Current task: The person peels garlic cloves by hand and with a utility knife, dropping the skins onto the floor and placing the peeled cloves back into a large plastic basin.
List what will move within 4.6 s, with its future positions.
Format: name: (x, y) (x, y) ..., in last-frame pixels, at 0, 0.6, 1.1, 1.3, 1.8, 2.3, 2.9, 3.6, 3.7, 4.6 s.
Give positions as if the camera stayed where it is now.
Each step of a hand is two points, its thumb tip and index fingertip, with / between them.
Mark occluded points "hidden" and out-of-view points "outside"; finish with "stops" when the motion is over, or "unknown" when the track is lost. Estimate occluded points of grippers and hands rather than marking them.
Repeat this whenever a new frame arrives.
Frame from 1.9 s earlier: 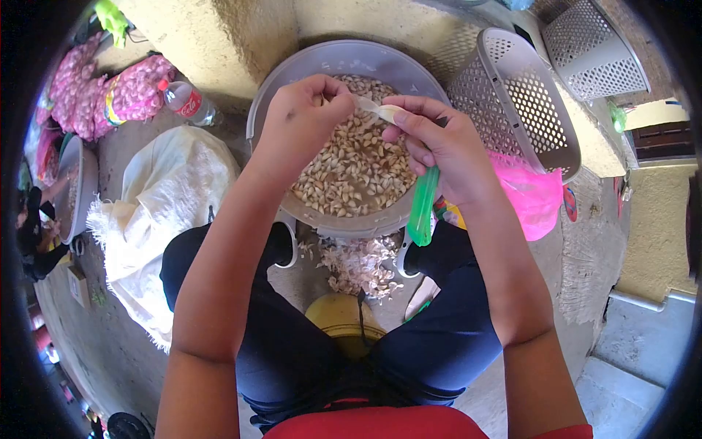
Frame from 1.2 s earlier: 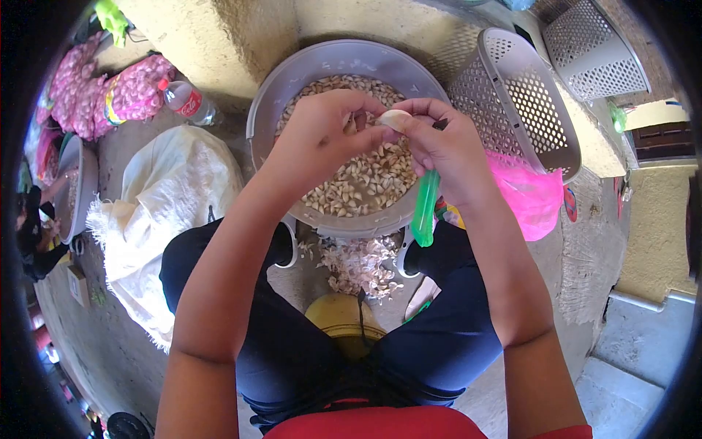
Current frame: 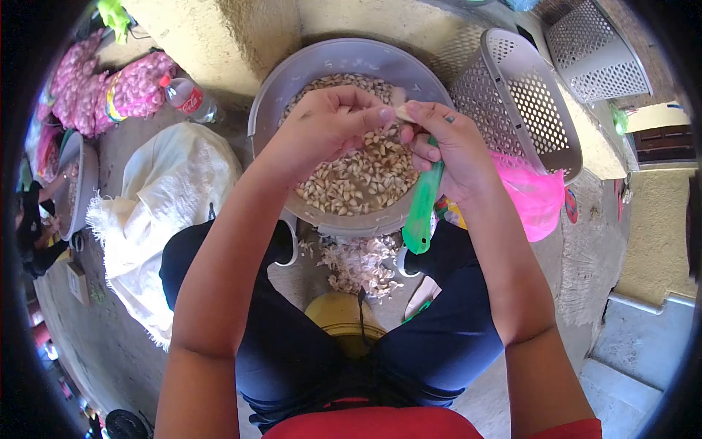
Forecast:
green utility knife: (423, 200) (421, 196) (413, 195) (409, 199) (414, 202) (418, 196) (421, 190) (419, 190) (412, 196) (426, 197)
large garlic clove: (404, 112) (400, 112) (397, 111) (396, 115) (393, 115) stops
left hand: (386, 112)/(382, 117) (384, 109)/(379, 113) (385, 107)/(382, 121) (385, 106)/(380, 123) (384, 107)/(383, 111) (380, 123)/(376, 121) (380, 126)/(379, 122) (374, 119)/(373, 115) (375, 120)/(376, 116) (361, 106)/(357, 109)
right hand: (412, 106)/(406, 116) (411, 106)/(400, 112) (410, 105)/(394, 109) (410, 105)/(390, 111) (405, 105)/(389, 118) (403, 108)/(390, 116) (399, 112)/(381, 121) (378, 126)/(383, 111) (380, 128)/(380, 113) (400, 117)/(382, 130)

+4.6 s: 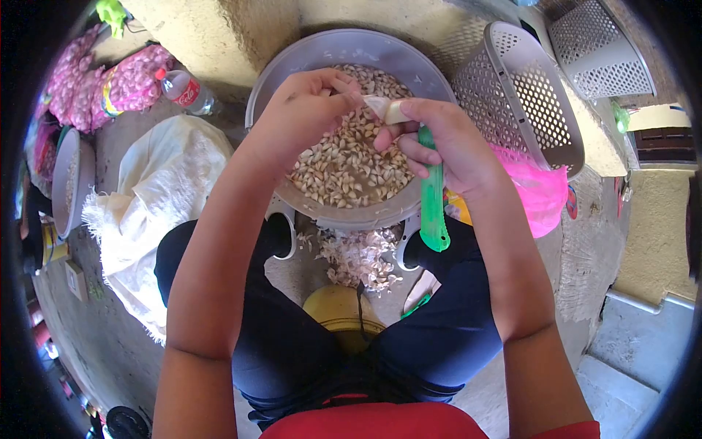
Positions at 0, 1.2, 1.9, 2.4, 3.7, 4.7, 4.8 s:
green utility knife: (431, 192) (442, 195) (446, 199) (444, 187) (483, 189) hidden hidden
large garlic clove: (396, 111) (384, 121) (386, 123) (396, 124) (453, 120) hidden hidden
papery garlic skin: (375, 104) (373, 82) (368, 76) (366, 83) (376, 97) (388, 191) hidden
left hand: (363, 96)/(359, 100) (369, 106)/(358, 102) (361, 87)/(348, 90) (359, 91)/(345, 92) (364, 107)/(350, 103) (364, 91)/(377, 104) (357, 86)/(374, 98)
right hand: (404, 108)/(386, 121) (395, 118)/(382, 130) (386, 134)/(392, 119) (398, 143)/(396, 118) (463, 123)/(459, 106) (398, 205)/(392, 189) (397, 248)/(388, 236)

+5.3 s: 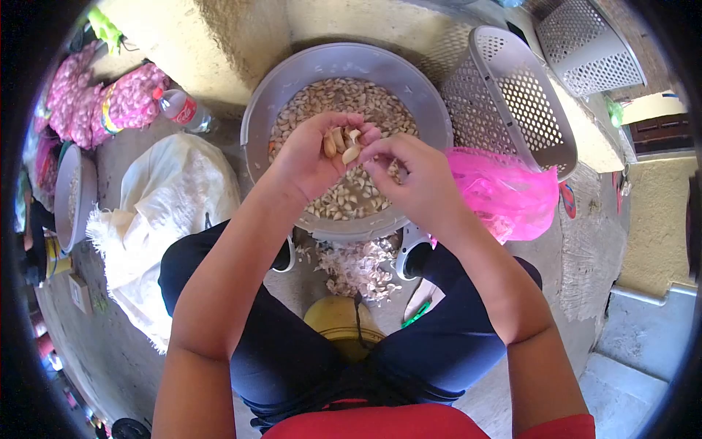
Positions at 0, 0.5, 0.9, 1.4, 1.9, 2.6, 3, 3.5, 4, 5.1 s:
green utility knife: hidden (400, 213) (459, 184) (442, 202) (434, 206) (446, 205) (514, 166) (458, 208) (446, 206) hidden
slim garlic clove: (351, 154) (366, 141) (451, 102) (411, 129) (406, 140) (406, 146) hidden hidden hidden hidden
handful of unpeeled garlic cloves: (337, 140) (337, 137) (344, 134) (365, 129) hidden hidden hidden hidden (360, 135) (344, 125)
left hand: (343, 116)/(360, 118) (341, 115)/(358, 115) (354, 109)/(363, 110) (399, 129)/(400, 127) (400, 139)/(400, 140) (392, 120)/(390, 123) (389, 119)/(386, 122) (394, 130)/(399, 132) (372, 110)/(395, 109) (343, 99)/(367, 91)
right hand: (371, 168)/(376, 156) (376, 139)/(366, 141) (465, 103)/(450, 100) (427, 124)/(414, 125) (410, 138)/(405, 133) (407, 150)/(408, 138) (526, 101)/(530, 96) (401, 148)/(397, 126) (407, 139)/(406, 145) (371, 132)/(376, 127)

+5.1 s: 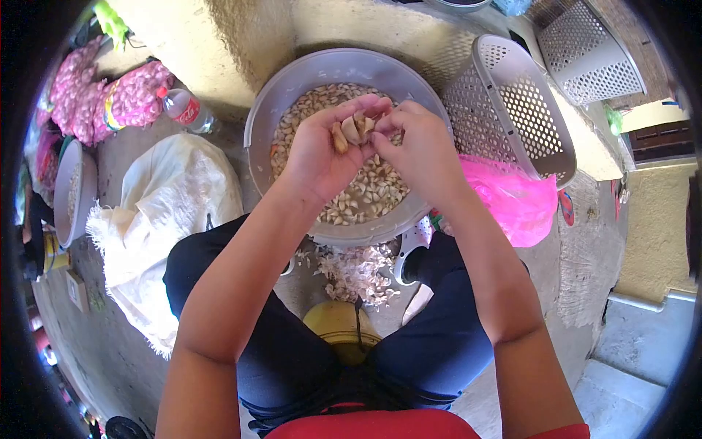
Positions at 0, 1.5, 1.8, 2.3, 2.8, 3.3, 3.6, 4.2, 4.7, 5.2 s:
green utility knife: hidden hidden (419, 226) (409, 202) (421, 197) (421, 192) (416, 188) (420, 194) (419, 195) (396, 205)
small garlic clove: hidden (354, 131) (359, 135) (384, 123) (389, 120) (391, 126) (396, 114) (390, 125) (387, 127) (379, 122)
handful of unpeeled garlic cloves: (351, 131) (330, 128) (338, 130) (340, 125) (343, 119) (347, 122) (349, 117) (344, 119) hidden hidden
left hand: (351, 105)/(375, 98) (341, 104)/(358, 96) (349, 110)/(366, 99) (349, 94)/(359, 91) (383, 123)/(378, 115) (382, 129)/(376, 128) (388, 117)/(382, 117) (378, 124)/(373, 117) (383, 137)/(377, 124) (376, 135)/(367, 127)
right hand: (378, 138)/(383, 133) (362, 263)/(362, 253) (373, 155)/(375, 149) (382, 127)/(383, 125) (388, 128)/(389, 123) (393, 136)/(394, 126) (395, 126)/(395, 117) (393, 131)/(388, 118) (393, 133)/(386, 115) (383, 127)/(379, 112)

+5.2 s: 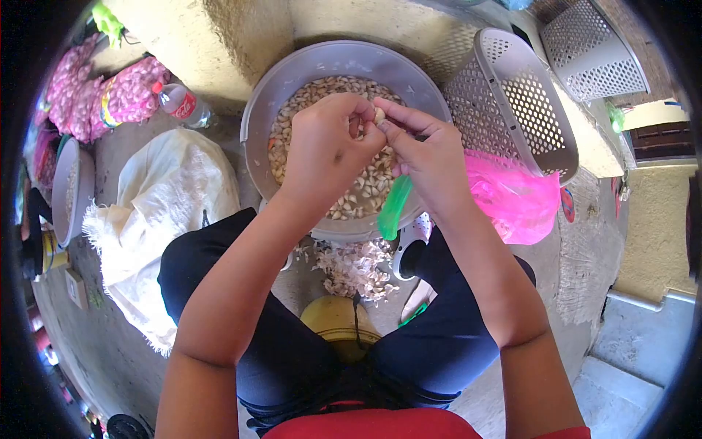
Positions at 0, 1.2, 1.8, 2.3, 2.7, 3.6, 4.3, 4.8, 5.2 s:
green utility knife: (396, 202) (381, 212) (385, 217) (379, 220) (395, 216) (416, 213) (452, 219) (430, 136) (427, 96)
small garlic clove: (378, 115) (377, 113) (384, 116) (371, 121) (385, 114) (379, 123) hidden hidden (390, 65)
handful of unpeeled garlic cloves: hidden hidden hidden hidden hidden (337, 111) (342, 93) (346, 78) (355, 65)
left hand: (375, 129)/(366, 121) (373, 127)/(362, 120) (380, 128)/(372, 119) (368, 131)/(358, 124) (374, 131)/(371, 122) (378, 116)/(371, 115) (364, 98)/(376, 103) (377, 74)/(370, 78) (387, 68)/(384, 65)
right hand: (382, 121)/(378, 105) (381, 121)/(373, 106) (388, 122)/(378, 110) (378, 129)/(370, 113) (393, 116)/(375, 113) (405, 130)/(392, 123) (393, 142)/(387, 140) (409, 106)/(396, 98) (403, 68)/(401, 60)

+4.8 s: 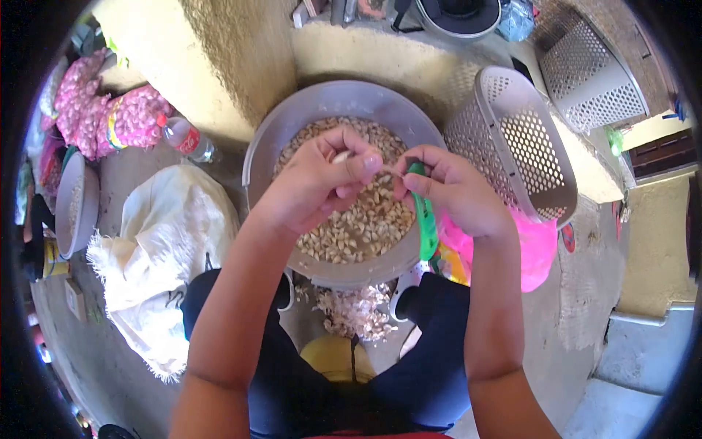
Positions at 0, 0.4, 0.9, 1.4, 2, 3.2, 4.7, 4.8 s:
green utility knife: (424, 212) (422, 174) (404, 151) (399, 155) (393, 155) (389, 159) (385, 190) (384, 192)
small garlic clove: hidden (385, 144) (373, 142) (369, 146) (363, 146) (360, 145) (363, 137) (363, 137)
handful of unpeeled garlic cloves: (341, 158) (349, 144) (337, 145) (332, 147) (327, 143) (323, 147) hidden hidden
left hand: (372, 155)/(365, 155) (381, 150)/(379, 142) (372, 146)/(378, 137) (367, 148)/(371, 149) (367, 149)/(361, 148) (363, 151)/(361, 151) (358, 143)/(369, 129) (356, 146)/(369, 128)
right hand: (404, 182)/(392, 170) (399, 145)/(398, 132) (378, 151)/(390, 138) (374, 161)/(387, 145) (371, 159)/(381, 143) (364, 152)/(376, 145) (370, 141)/(359, 137) (372, 140)/(360, 137)

